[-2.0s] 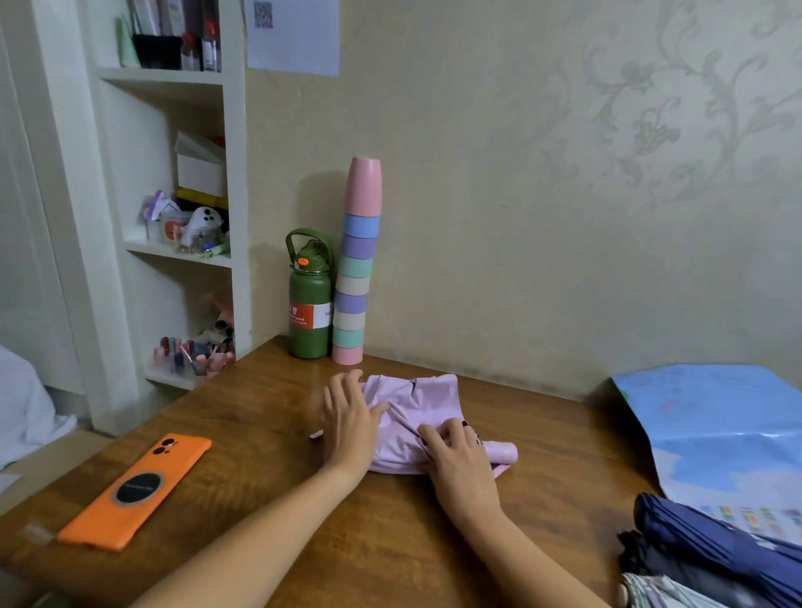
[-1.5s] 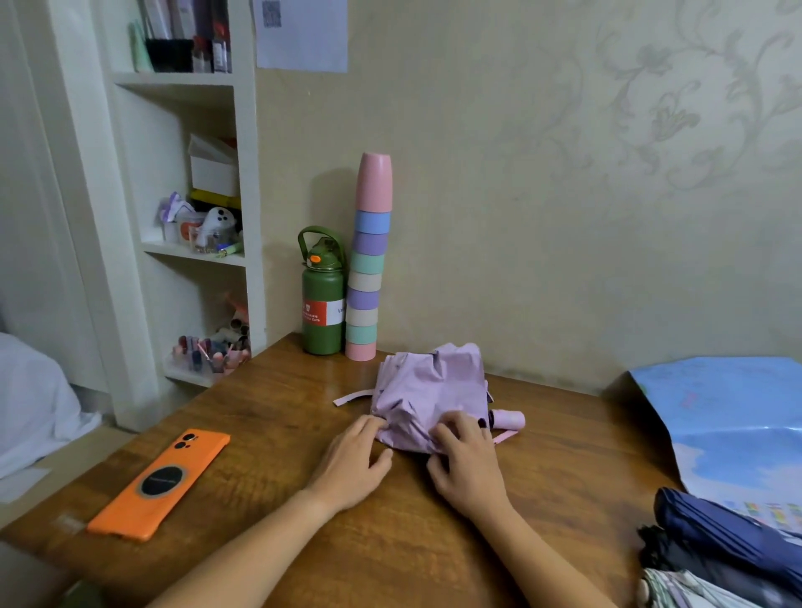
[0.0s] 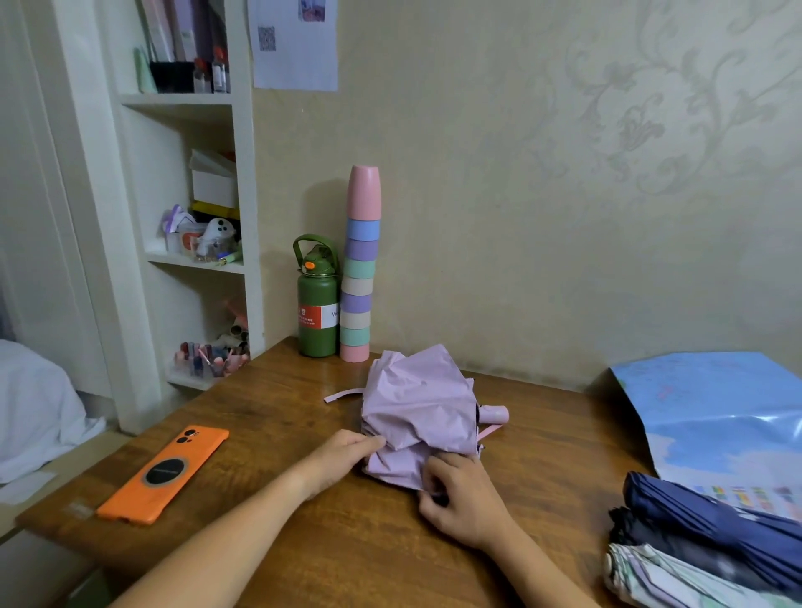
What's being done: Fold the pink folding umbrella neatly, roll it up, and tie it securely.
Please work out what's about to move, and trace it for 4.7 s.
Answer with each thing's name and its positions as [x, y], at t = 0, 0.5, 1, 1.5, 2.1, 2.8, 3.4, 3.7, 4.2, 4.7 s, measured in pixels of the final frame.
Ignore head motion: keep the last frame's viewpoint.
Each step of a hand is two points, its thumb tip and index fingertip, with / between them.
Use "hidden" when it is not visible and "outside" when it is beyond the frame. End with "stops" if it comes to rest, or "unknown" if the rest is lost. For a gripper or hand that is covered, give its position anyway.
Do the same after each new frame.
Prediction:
pink folding umbrella: [421, 411] [420, 415] [419, 417] [420, 418] [420, 426] stops
left hand: [388, 439]/[380, 468] [381, 448]/[367, 462] [374, 450]/[353, 477] [379, 473]/[376, 472] [371, 476]/[360, 490] [374, 458]/[357, 475] [379, 473]/[393, 464] [362, 439]/[364, 443] [390, 437]/[382, 452] [374, 483]/[358, 483]
right hand: [425, 494]/[439, 491] [422, 498]/[427, 496] [446, 492]/[451, 497] [470, 508]/[470, 495] [468, 521]/[479, 527] [448, 490]/[457, 500] [446, 493]/[454, 499] [450, 447]/[481, 453] [446, 459]/[463, 482] [451, 468]/[471, 491]

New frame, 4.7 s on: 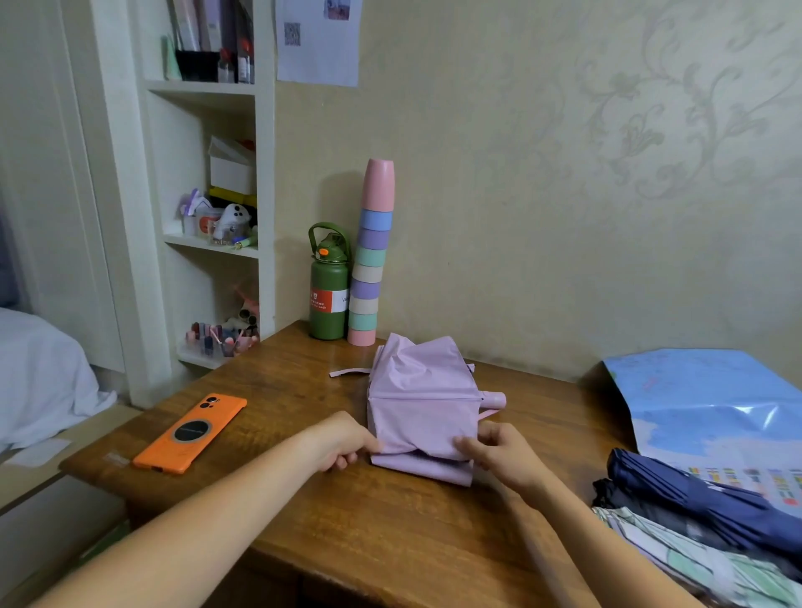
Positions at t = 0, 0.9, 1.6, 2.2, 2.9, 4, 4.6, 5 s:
left hand: [381, 449]/[366, 449] [376, 458]/[352, 446] [420, 446]/[427, 411] [428, 463]/[425, 419] [410, 443]/[396, 441] [378, 412]/[377, 414] [377, 426]/[370, 405] [382, 424]/[380, 407]
right hand: [453, 437]/[470, 457] [459, 485]/[484, 493] [450, 460]/[444, 457] [450, 394]/[458, 365] [446, 442]/[471, 453] [451, 459]/[471, 471] [449, 469]/[472, 473] [447, 473]/[469, 476]

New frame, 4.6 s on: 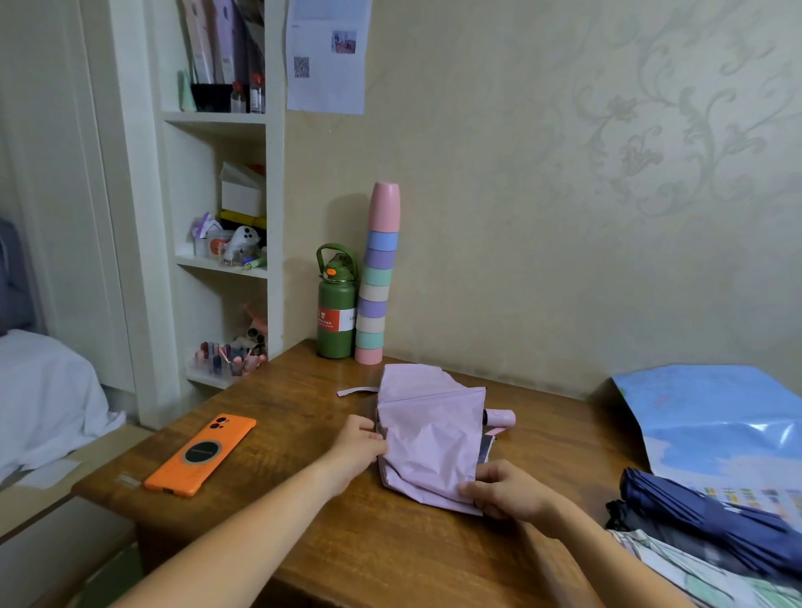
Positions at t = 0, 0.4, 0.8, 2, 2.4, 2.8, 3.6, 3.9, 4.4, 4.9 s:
left hand: [386, 446]/[378, 425] [390, 444]/[388, 427] [392, 428]/[393, 437] [396, 471]/[405, 451] [393, 445]/[383, 448] [400, 446]/[390, 463] [434, 471]/[441, 434] [436, 472]/[444, 439] [435, 473]/[443, 438] [430, 467]/[435, 433]
right hand: [459, 490]/[482, 494] [456, 494]/[479, 498] [457, 491]/[477, 500] [470, 494]/[491, 496] [471, 474]/[498, 479] [469, 478]/[501, 504] [471, 447]/[470, 458] [459, 400]/[461, 387] [425, 392]/[444, 396] [434, 389]/[459, 416]

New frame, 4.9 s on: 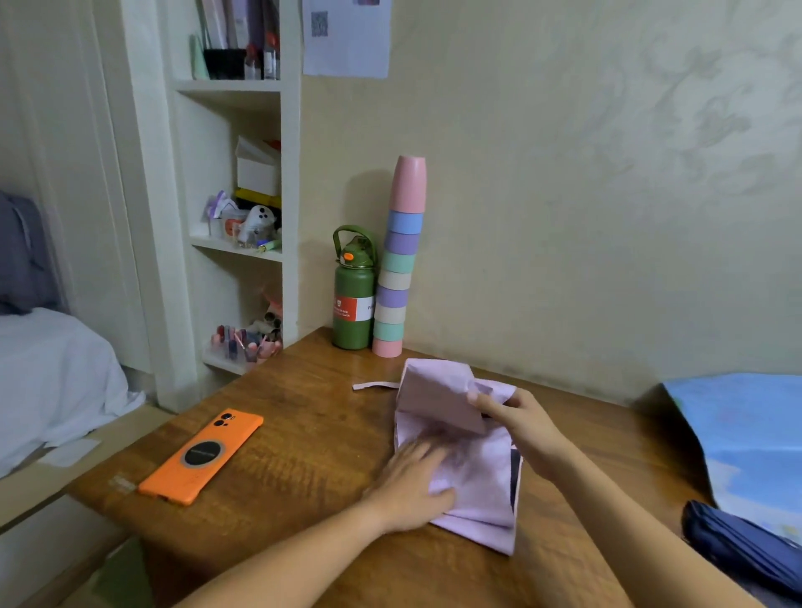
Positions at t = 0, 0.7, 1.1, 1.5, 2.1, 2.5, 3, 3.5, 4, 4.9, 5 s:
left hand: [454, 484]/[460, 443] [415, 432]/[404, 459] [425, 459]/[406, 418] [447, 434]/[465, 400] [455, 490]/[466, 436] [454, 489]/[466, 437] [452, 489]/[462, 439] [427, 433]/[426, 452] [412, 411]/[396, 420] [467, 467]/[470, 427] [469, 472]/[475, 423]
right hand: [462, 398]/[490, 429] [502, 476]/[539, 511] [511, 490]/[511, 465] [470, 495]/[468, 501] [486, 449]/[483, 455] [477, 395]/[488, 406] [458, 355]/[480, 355] [489, 466]/[482, 464] [495, 514]/[489, 521] [493, 477]/[480, 485] [493, 442]/[479, 440]

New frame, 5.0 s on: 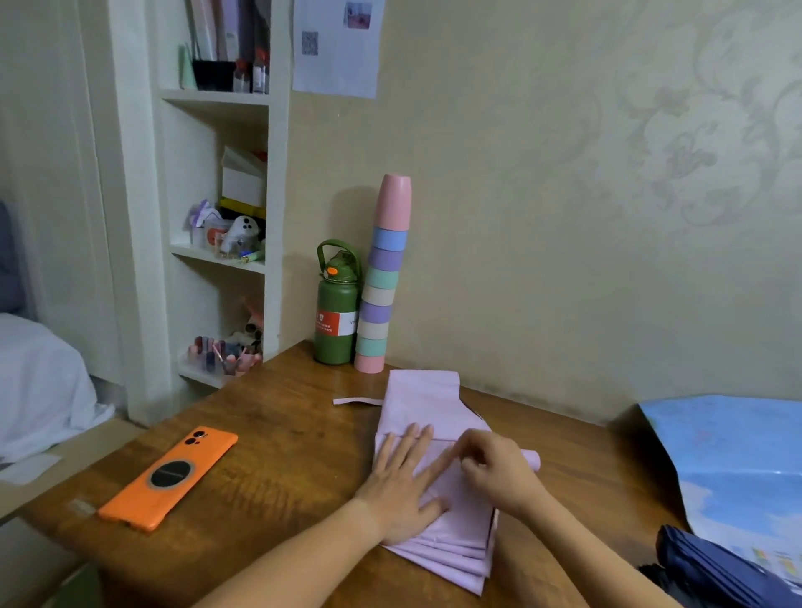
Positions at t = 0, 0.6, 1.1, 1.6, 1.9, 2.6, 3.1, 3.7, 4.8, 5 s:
pink folding umbrella: [439, 461] [437, 458] [440, 455] [435, 474] [437, 478] [437, 476] [444, 477] [439, 474] [438, 477] [438, 488]
left hand: [447, 494]/[453, 443] [445, 496]/[451, 445] [444, 497]/[452, 445] [375, 420]/[393, 433] [375, 406]/[384, 438] [398, 462]/[367, 460] [425, 446]/[441, 409] [443, 495]/[446, 443] [427, 475]/[430, 453] [374, 433]/[381, 461]
right hand: [471, 463]/[457, 460] [441, 406]/[454, 408] [453, 393]/[485, 377] [472, 470]/[463, 453] [486, 517]/[484, 526] [484, 536]/[490, 541] [471, 549]/[472, 553] [459, 426]/[466, 427] [466, 427]/[469, 434] [472, 487]/[511, 507]

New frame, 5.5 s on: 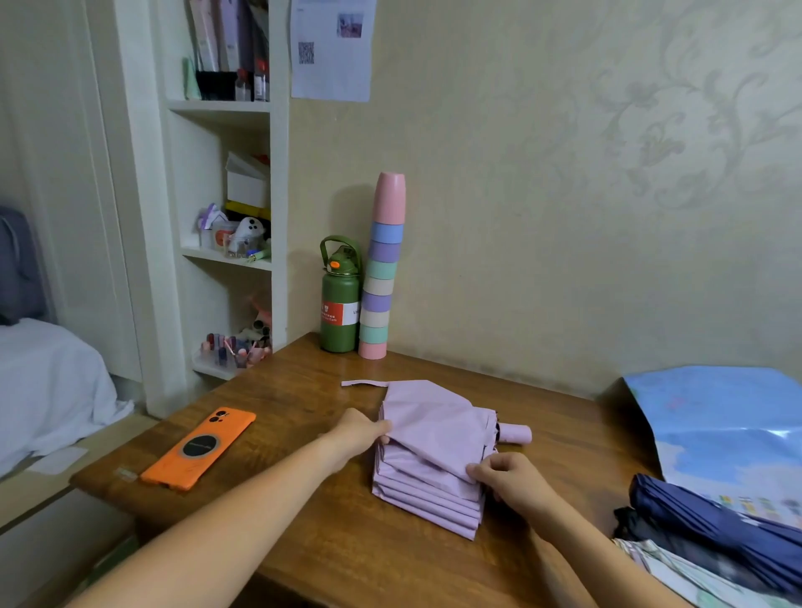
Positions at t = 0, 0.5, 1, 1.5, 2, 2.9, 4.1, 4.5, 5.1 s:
left hand: [389, 423]/[384, 444] [394, 433]/[365, 437] [431, 426]/[439, 397] [430, 467]/[424, 433] [434, 458]/[434, 419] [434, 451]/[435, 412] [386, 395]/[395, 413] [389, 434]/[379, 441] [415, 452]/[411, 440]
right hand: [466, 468]/[491, 484] [470, 472]/[494, 487] [469, 492]/[481, 492] [465, 400]/[475, 407] [432, 384]/[447, 371] [447, 411]/[470, 407] [464, 469]/[467, 465] [472, 482]/[464, 482] [486, 497]/[456, 507]

